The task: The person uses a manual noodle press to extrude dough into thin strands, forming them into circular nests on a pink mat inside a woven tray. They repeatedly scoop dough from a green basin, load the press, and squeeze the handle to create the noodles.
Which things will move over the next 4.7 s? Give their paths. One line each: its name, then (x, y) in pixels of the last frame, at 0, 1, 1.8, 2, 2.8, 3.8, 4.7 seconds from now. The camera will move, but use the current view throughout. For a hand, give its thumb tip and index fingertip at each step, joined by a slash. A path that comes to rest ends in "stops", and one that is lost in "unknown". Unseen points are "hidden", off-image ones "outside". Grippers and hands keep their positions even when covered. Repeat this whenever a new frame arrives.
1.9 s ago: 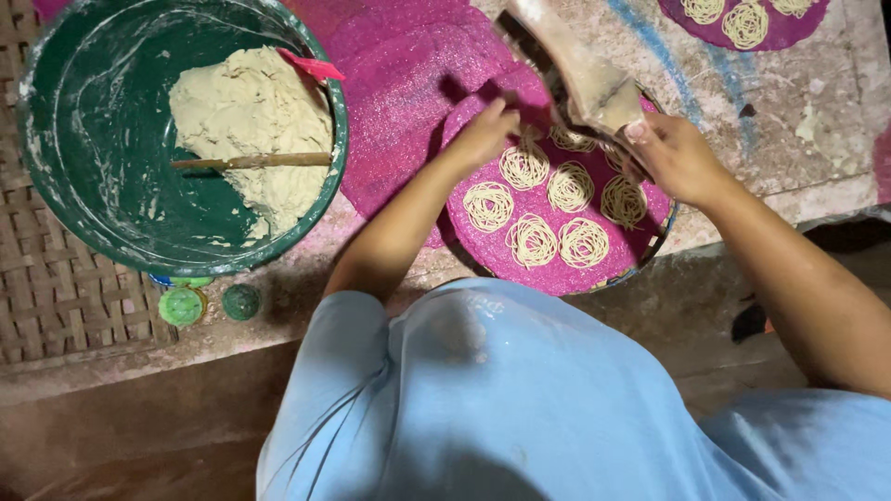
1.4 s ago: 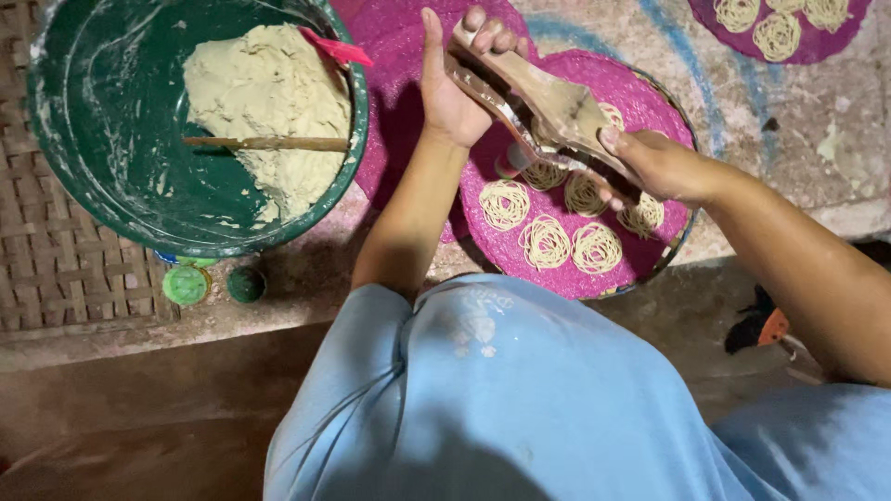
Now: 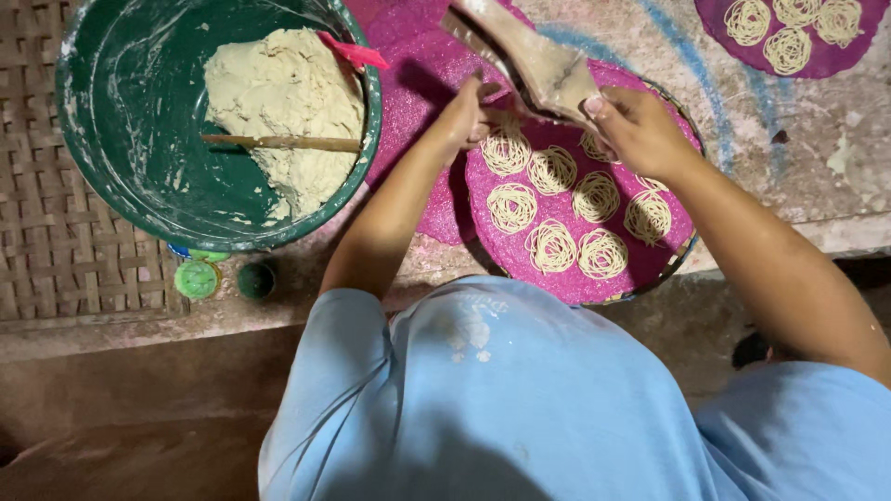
wooden noodle press: (550, 78) (603, 83) (618, 60) (625, 53) (763, 173) (513, 239) (708, 182)
round pink mat: (582, 184) (582, 184) (582, 184) (582, 184) (582, 184) (570, 178) (670, 123)
left hand: (484, 70)/(514, 92) outside outside/(583, 10) (560, 14)/(580, 32) (444, 161)/(445, 139) (453, 202)/(444, 195) (546, 98)/(541, 90)
right hand: (593, 101)/(595, 129) (639, 87)/(641, 115) (663, 80)/(659, 121) (668, 75)/(655, 113) (748, 205)/(767, 218) (655, 97)/(656, 94) (803, 85)/(813, 82)

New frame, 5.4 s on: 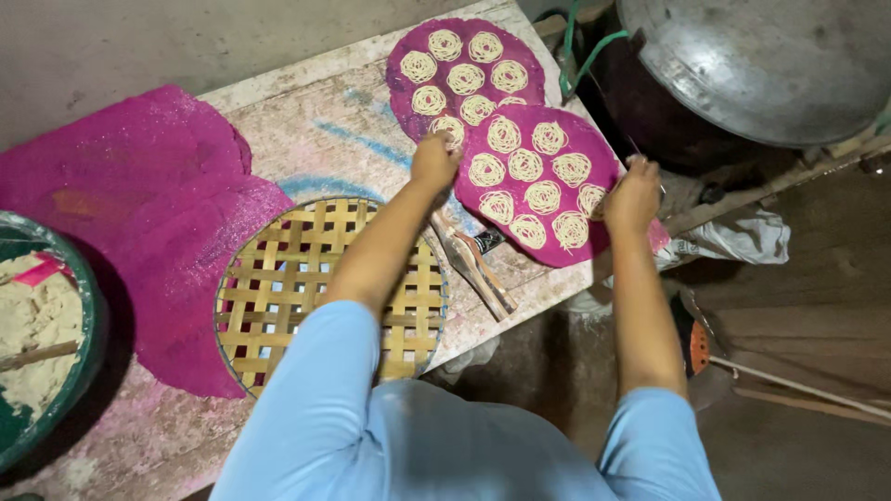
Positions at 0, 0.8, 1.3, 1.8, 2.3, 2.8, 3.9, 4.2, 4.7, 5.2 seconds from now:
wooden noodle press: (466, 256) (451, 227) outside (3, 458) (0, 322) outside outside outside outside outside
round pink mat: (537, 181) (555, 168) stops
round woven bamboo tray: (331, 303) (336, 303) (353, 290) stops
green plastic basin: (14, 341) (14, 341) (14, 341) (14, 341) (14, 341) (19, 318) outside stops
wooden stick: (35, 356) (35, 356) (35, 356) (35, 356) (99, 321) (115, 353) (115, 353) (226, 249) (187, 275) (217, 350)
red plastic spatula: (39, 270) (39, 270) (39, 270) (39, 270) (39, 270) (39, 270) outside outside stops
lump of pale dough: (33, 331) (33, 331) (33, 331) (33, 331) (33, 331) (77, 333) (82, 346) (82, 346) (82, 346) (110, 330)
left hand: (467, 144)/(457, 131) (281, 376)/(263, 342) outside/(193, 477) outside/(21, 469) (35, 368)/(63, 356) outside (36, 382)/(22, 373) (9, 385)/outside (2, 378)/outside (38, 363)/(21, 354)
right hand: (618, 164)/(621, 152) (466, 288)/(485, 257) (160, 483)/(133, 454) (96, 422)/(116, 396) (178, 354)/(154, 315) (137, 425)/(152, 395) (172, 379)/(165, 351) (242, 227)/(248, 223) (169, 284)/(182, 274) (219, 370)/(235, 366)

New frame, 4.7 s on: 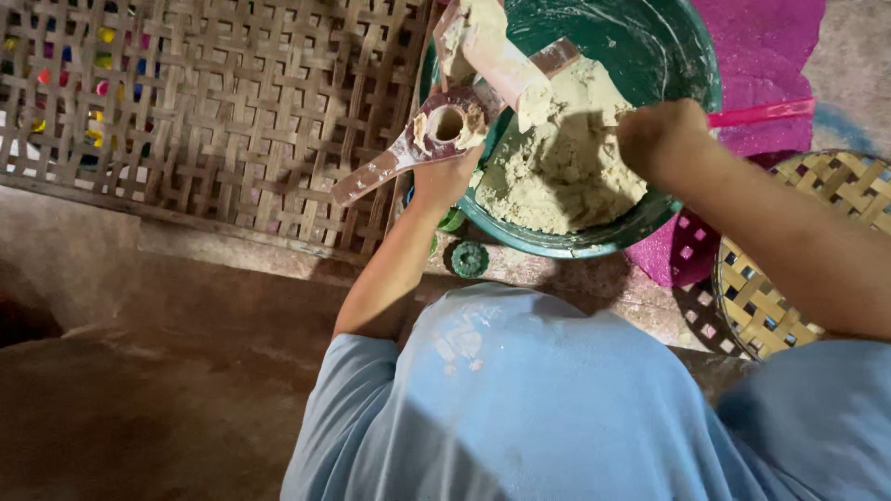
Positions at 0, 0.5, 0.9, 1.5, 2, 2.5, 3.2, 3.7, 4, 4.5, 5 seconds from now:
wooden noodle press: (459, 100) (470, 100) (468, 83) (482, 85) (475, 69) (518, 102) (519, 60) (521, 43) (545, 89) (520, 108) (507, 69)
wooden stick: (615, 129) (569, 208) (575, 219) (540, 210) (574, 183) (629, 139) (576, 119) (569, 123) (616, 139) (582, 149) (601, 118)
lump of pale dough: (564, 153) (572, 148) (567, 149) (568, 148) (570, 144) (579, 182) stops
left hand: (483, 134)/(475, 116) (492, 135)/(483, 117) (492, 122)/(467, 88) (505, 115)/(483, 82) (496, 101)/(476, 67) (515, 131)/(514, 56) (507, 93)/(497, 50) (534, 66)/outside (532, 124)/(519, 33) (522, 160)/(536, 79) (509, 105)/(509, 39)
right hand: (639, 139)/(648, 135) (591, 235)/(600, 240) (591, 223)/(595, 223) (556, 228)/(556, 220) (547, 200)/(554, 197) (663, 152)/(637, 130) (594, 154)/(586, 112) (584, 160)/(582, 121) (632, 155)/(627, 140) (662, 166)/(643, 139) (608, 152)/(611, 114)

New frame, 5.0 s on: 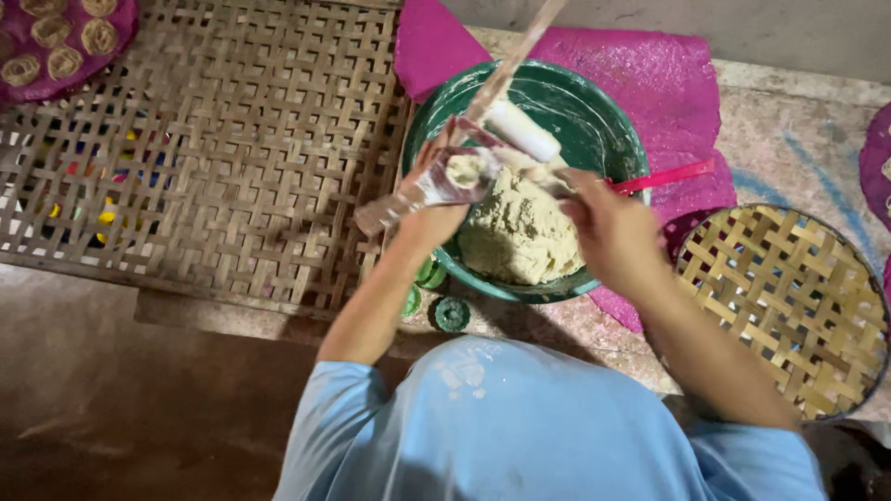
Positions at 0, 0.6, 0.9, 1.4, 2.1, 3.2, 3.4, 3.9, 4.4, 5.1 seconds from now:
wooden noodle press: (473, 150) (464, 114) (571, 181) (661, 361) outside outside outside outside outside (822, 328)
round pink mat: (679, 202) (679, 202) (679, 202) (679, 202) (679, 202) (635, 190) (670, 147) (771, 209) (718, 270) (757, 290)
round woven bamboo tray: (777, 312) (777, 312) (777, 312) (777, 312) (742, 300) (773, 307) stops
wooden stick: (550, 181) (519, 211) (512, 214) (499, 220) (482, 228) stops
left hand: (478, 179)/(473, 128) (463, 147)/(428, 91) (520, 248)/(533, 218) (620, 359)/(626, 325) (642, 291)/(637, 249) (608, 167)/(592, 163) (668, 104)/(652, 92) (812, 274)/(823, 264) (767, 375)/(773, 359) (746, 241)/(777, 223)
right hand: (561, 209)/(559, 179) (548, 242)/(543, 212) (648, 199)/(642, 142) (703, 400)/(740, 377) (855, 414)/(828, 349) (833, 390)/(847, 356) (811, 395)/(826, 369) (820, 425)/(846, 399) (847, 452)/(873, 420) (880, 373)/(803, 382)

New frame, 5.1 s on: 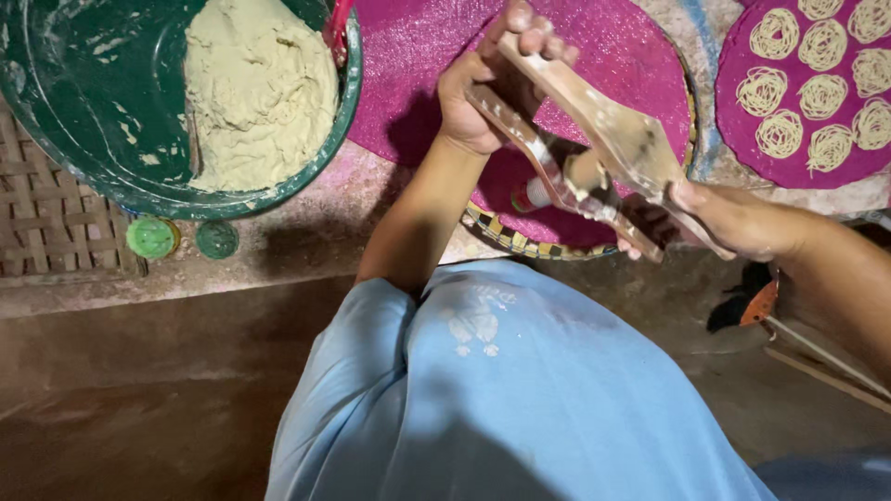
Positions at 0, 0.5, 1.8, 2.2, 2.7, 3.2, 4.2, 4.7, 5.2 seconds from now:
wooden noodle press: (606, 153) (578, 132) (602, 106) (549, 82) (529, 59) (545, 49) (568, 16) (558, 3) outside
left hand: (485, 67)/(516, 31) (454, 35)/(475, 34) (473, 120)/(482, 76) outside outside outside outside outside outside
right hand: (673, 187)/(628, 209) (634, 164)/(625, 213) (655, 149)/(617, 185) (606, 105)/(598, 155) (580, 88)/(584, 136) (595, 76)/(591, 120) (623, 36)/(626, 85) (605, 24)/(617, 76) (622, 9)/(626, 58)

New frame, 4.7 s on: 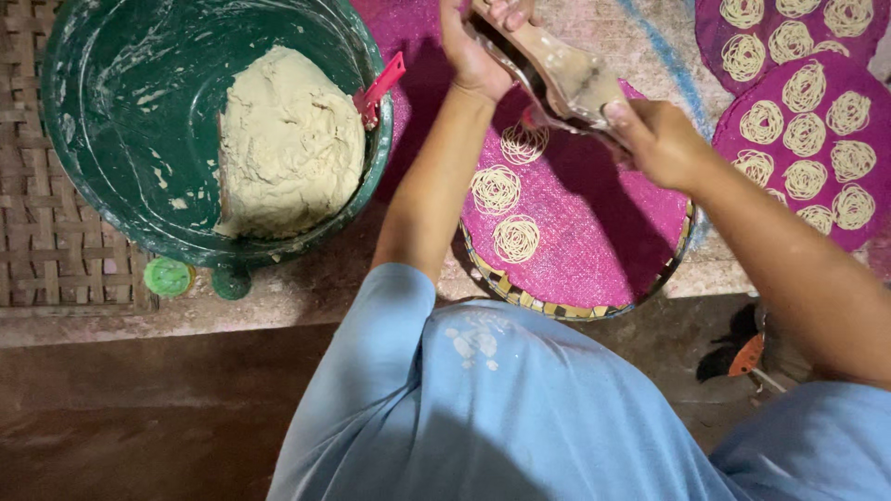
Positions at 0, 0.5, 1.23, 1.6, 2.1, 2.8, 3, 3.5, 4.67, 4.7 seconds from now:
wooden noodle press: (571, 86) (580, 73) (593, 148) (581, 161) (583, 154) (626, 139) (648, 120) (559, 199) (293, 168) (275, 153)
left hand: outside/(484, 5) outside (498, 65)/(529, 69) (474, 45)/(504, 86) (484, 28)/(509, 73) (564, 118)/(569, 131) (558, 129)/(564, 98) (557, 204)/(586, 176) (300, 210)/(312, 213) (304, 199)/(310, 207)
right hand: (612, 106)/(619, 148) (628, 95)/(629, 134) (644, 162)/(626, 204) (621, 182)/(622, 212) (625, 172)/(623, 201) (665, 170)/(658, 194) (676, 156)/(662, 188) (609, 279)/(646, 235) (328, 119)/(295, 89) (320, 127)/(283, 85)

